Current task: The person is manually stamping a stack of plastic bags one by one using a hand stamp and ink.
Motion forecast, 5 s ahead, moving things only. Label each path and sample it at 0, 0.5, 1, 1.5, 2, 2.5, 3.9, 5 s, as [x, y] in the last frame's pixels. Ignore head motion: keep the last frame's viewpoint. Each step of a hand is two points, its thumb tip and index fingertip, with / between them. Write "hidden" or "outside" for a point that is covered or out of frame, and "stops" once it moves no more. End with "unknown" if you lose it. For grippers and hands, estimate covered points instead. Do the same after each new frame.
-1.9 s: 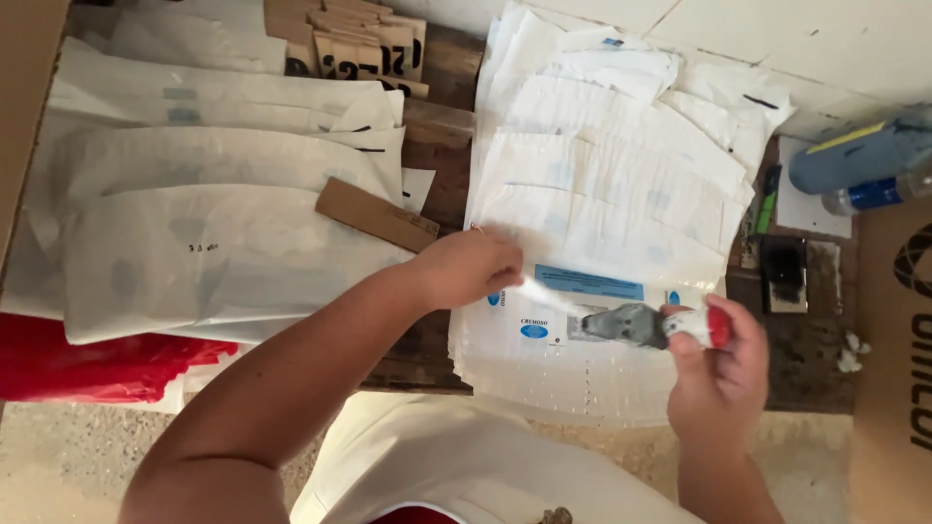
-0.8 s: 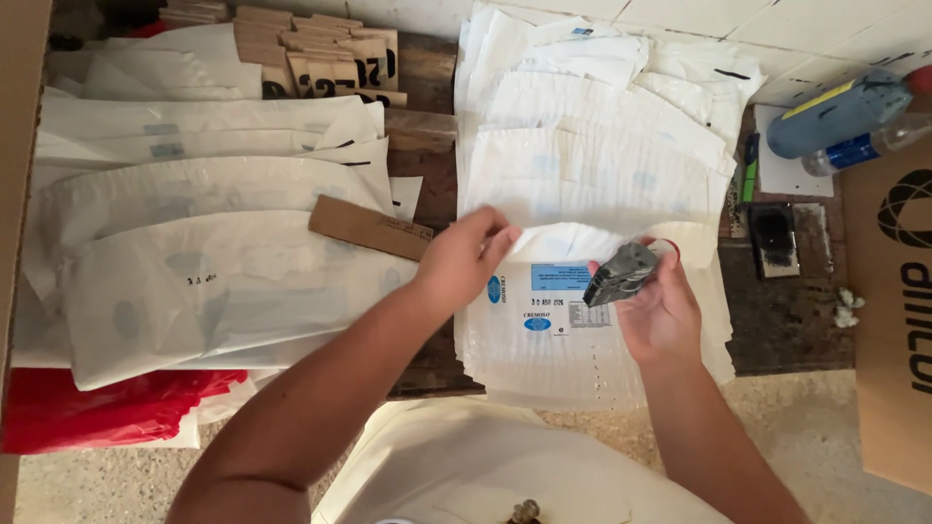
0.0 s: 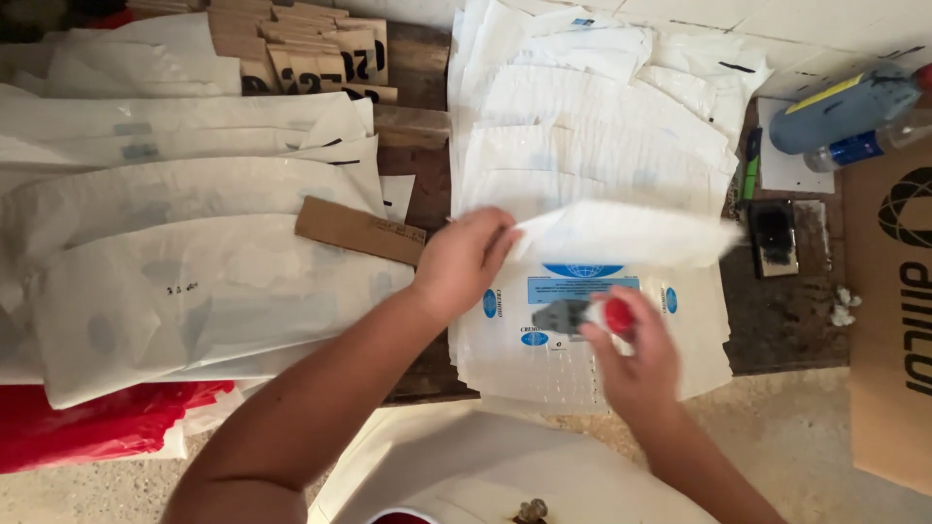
grey hand stamp with red-capped handle: [585, 316] [628, 277] [556, 322] [652, 293] [560, 333] [709, 271] [820, 198] [637, 332]
white plastic bag with blue print: [604, 237] [589, 220] hidden hidden hidden hidden hidden hidden
white plastic bag with blue print: [582, 298] [586, 307] [597, 226] [593, 222] hidden hidden hidden hidden
white plastic bag with blue print: hidden hidden [592, 299] [584, 313] [592, 220] [598, 215] hidden hidden
white plastic bag with blue print: hidden hidden hidden hidden [596, 306] [586, 313] [587, 206] [587, 206]
left hand: [518, 238]/[514, 228] [492, 325]/[494, 310] [533, 259]/[519, 229] [496, 328]/[497, 327] [552, 295]/[543, 279] [485, 343]/[488, 342] [503, 311]/[501, 264] [482, 361]/[493, 345]
right hand: [585, 330]/[615, 292] [655, 282]/[685, 250] [554, 335]/[572, 307] [684, 296]/[701, 267] [549, 344]/[575, 314] [730, 276]/[756, 247] [841, 194]/[868, 172] [656, 341]/[697, 309]

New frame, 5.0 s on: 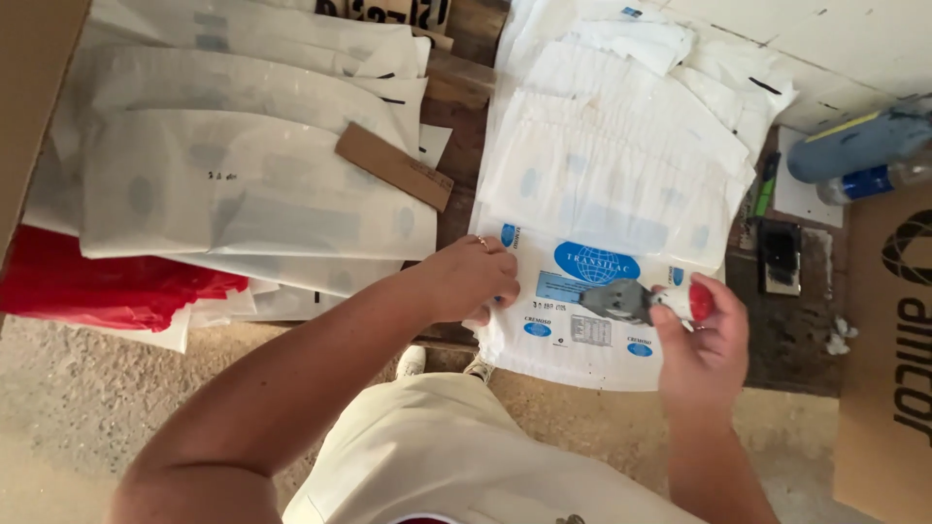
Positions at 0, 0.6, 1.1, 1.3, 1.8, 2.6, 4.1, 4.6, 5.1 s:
grey hand stamp with red-capped handle: [644, 301] [667, 343] [650, 349] [638, 348] [626, 348] [640, 275] [580, 297] [673, 268] [846, 248]
white plastic bag with blue print: [585, 294] [589, 298] [585, 296] [576, 286] [585, 275] [609, 206] hidden hidden hidden
white plastic bag with blue print: hidden hidden hidden hidden [568, 324] [586, 294] [622, 235] [613, 220] hidden
white plastic bag with blue print: hidden hidden hidden hidden hidden hidden [585, 315] [585, 298] [618, 242]
left hand: [485, 320]/[498, 305] [507, 288]/[504, 295] [521, 258]/[504, 266] [500, 265]/[527, 246] [541, 243]/[524, 252] [499, 292]/[495, 284] [528, 199]/[516, 175] [485, 314]/[486, 301] [534, 204]/[520, 214]
right hand: [661, 311]/[705, 284] [689, 353]/[723, 325] [668, 359]/[701, 327] [649, 360]/[684, 324] [637, 361]/[669, 324] [662, 277]/[694, 253] [576, 309]/[609, 276] [686, 275]/[725, 250] [859, 253]/[894, 231]

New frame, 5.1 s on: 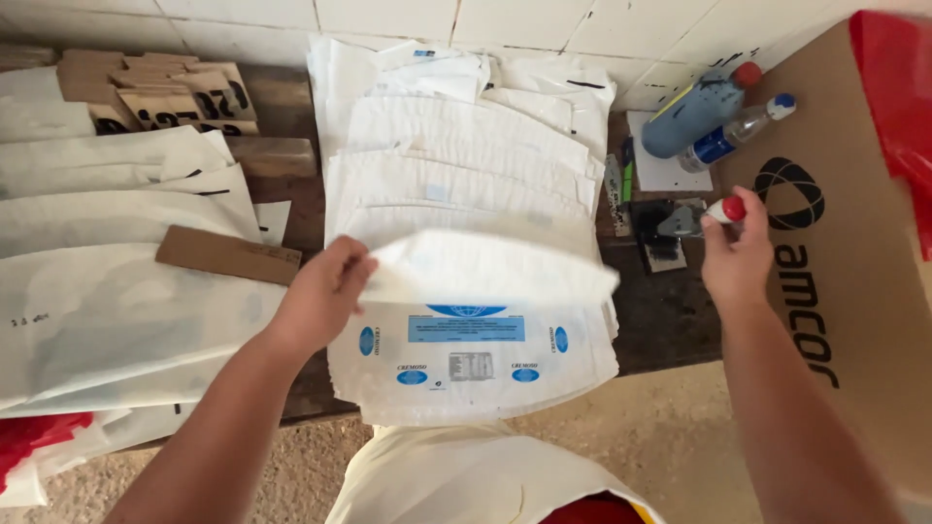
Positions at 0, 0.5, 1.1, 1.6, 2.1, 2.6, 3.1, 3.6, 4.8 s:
grey hand stamp with red-capped handle: [699, 218] [680, 209] [468, 336] [481, 316] [513, 362] [486, 363] [513, 360] [458, 341] [515, 365]
white plastic bag with blue print: [481, 269] [460, 217] [460, 217] [460, 217] [460, 217] [460, 217] [460, 217] hidden hidden
white plastic bag with blue print: [469, 338] [469, 338] [469, 338] [467, 331] [452, 341] [434, 341] [443, 340] [450, 237] [450, 237]
white plastic bag with blue print: hidden hidden hidden hidden hidden hidden hidden [458, 336] [486, 307]
left hand: [370, 261]/[365, 272] [403, 301]/[405, 280] [366, 388]/[388, 340] [377, 363]/[374, 354] [366, 340]/[371, 349] [363, 371]/[380, 349] [356, 340]/[367, 344] [393, 393]/[407, 367] [423, 351]/[392, 338]
right hand: [709, 221]/[734, 192] [690, 210]/[710, 183] [470, 352]/[487, 302] [494, 323]/[525, 281] [532, 366]/[556, 326] [498, 374]/[523, 333] [529, 367]/[555, 328] [465, 354]/[483, 316] [537, 371]/[561, 333]

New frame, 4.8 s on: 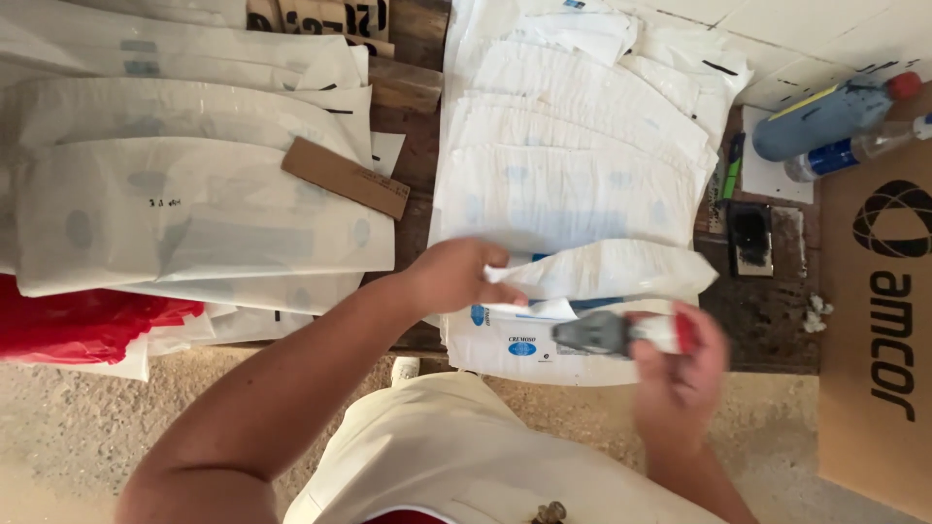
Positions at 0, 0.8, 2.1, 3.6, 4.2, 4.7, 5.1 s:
grey hand stamp with red-capped handle: [620, 335] [557, 294] [785, 211] [671, 360] [664, 356] [641, 348] [539, 320]
white plastic bag with blue print: [597, 274] [583, 238] hidden hidden hidden hidden hidden
white plastic bag with blue print: hidden hidden [591, 293] [561, 313] [566, 311] [568, 301] [564, 222]
left hand: [527, 305]/[490, 287] [542, 309]/[539, 275] [534, 261]/[541, 210] [492, 315]/[486, 315] [439, 336]/[488, 342] [477, 322]/[498, 303] [504, 281]/[513, 221]
right hand: [644, 345]/[678, 311] [540, 308]/[565, 278] [795, 213]/[824, 187] [699, 374]/[739, 342] [690, 369]/[735, 338] [664, 360]/[706, 326] [534, 333]/[560, 303]

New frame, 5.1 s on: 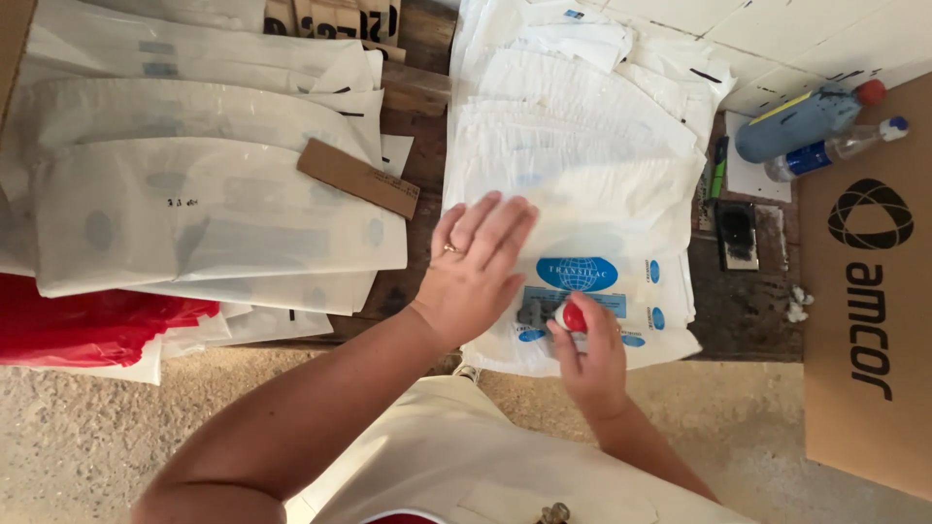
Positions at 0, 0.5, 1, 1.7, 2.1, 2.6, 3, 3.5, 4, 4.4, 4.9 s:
grey hand stamp with red-capped handle: [553, 313] [663, 303] [580, 283] [644, 263] [635, 284] [618, 287] [568, 258] [778, 217] [773, 213] [777, 202] [576, 278]
white plastic bag with blue print: [585, 303] [578, 309] [588, 199] [588, 200] [588, 200] [588, 200] hidden hidden hidden hidden hidden
white plastic bag with blue print: hidden hidden [584, 265] [576, 277] [579, 281] [577, 255] [588, 226] [576, 231] hidden hidden hidden
white plastic bag with blue print: hidden hidden hidden hidden hidden hidden [581, 295] [583, 281] [583, 268] [593, 208] [587, 214]
left hand: [520, 275]/[534, 216] [503, 328]/[494, 330] [505, 170]/[513, 150] [495, 296]/[493, 290] [497, 283]/[493, 289] [511, 249]/[502, 246] [535, 283]/[546, 268] [498, 314]/[503, 298] [503, 258]/[501, 256] [522, 271]/[524, 198] [481, 336]/[498, 286]
right hand: [548, 325]/[574, 295] [686, 306]/[722, 279] [579, 293]/[608, 259] [664, 271]/[700, 233] [653, 289]/[684, 248] [629, 299]/[664, 257] [560, 269]/[578, 231] [787, 224]/[833, 196] [774, 218]/[806, 193] [788, 201]/[816, 177] [575, 292]/[596, 256]

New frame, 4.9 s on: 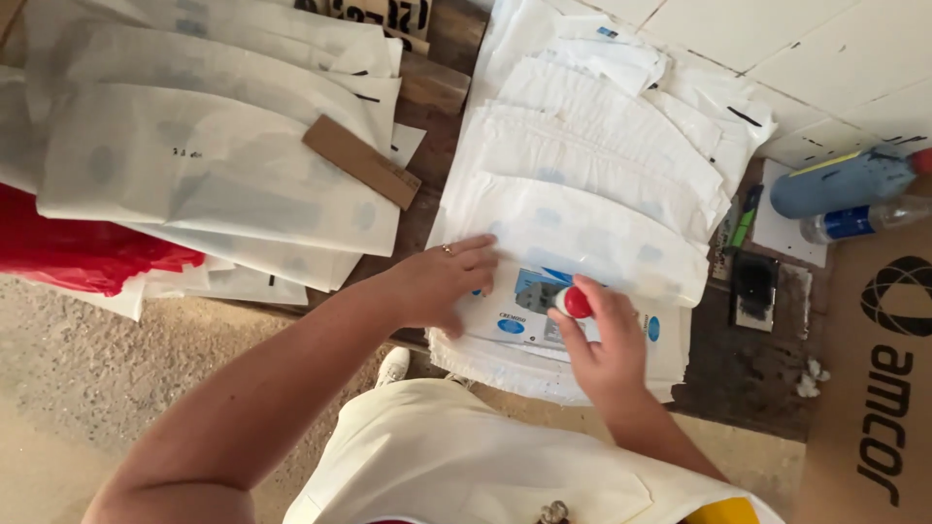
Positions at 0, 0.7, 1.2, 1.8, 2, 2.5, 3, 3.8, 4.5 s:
grey hand stamp with red-capped handle: [555, 298] [608, 326] [535, 305] [589, 290] [590, 292] [592, 285] [593, 287] [664, 313] [621, 279]
white plastic bag with blue print: [561, 303] [552, 303] [579, 282] [559, 257] [559, 257] [559, 257] [559, 257] hidden hidden
white plastic bag with blue print: hidden hidden hidden [546, 318] [547, 319] [552, 320] [554, 320] [571, 264] [595, 224]
left hand: [454, 340]/[481, 293] [491, 275]/[487, 276] [506, 249]/[508, 230] [459, 338]/[484, 301] [465, 336]/[480, 312] [462, 334]/[470, 321] [468, 335]/[467, 323] [502, 246]/[503, 234] [547, 287]/[550, 286]
right hand: [553, 313]/[579, 279] [631, 344]/[679, 309] [531, 316]/[553, 286] [612, 296]/[643, 268] [617, 295]/[643, 270] [617, 290]/[644, 266] [619, 292]/[642, 270] [691, 321]/[720, 293] [653, 275]/[658, 253]

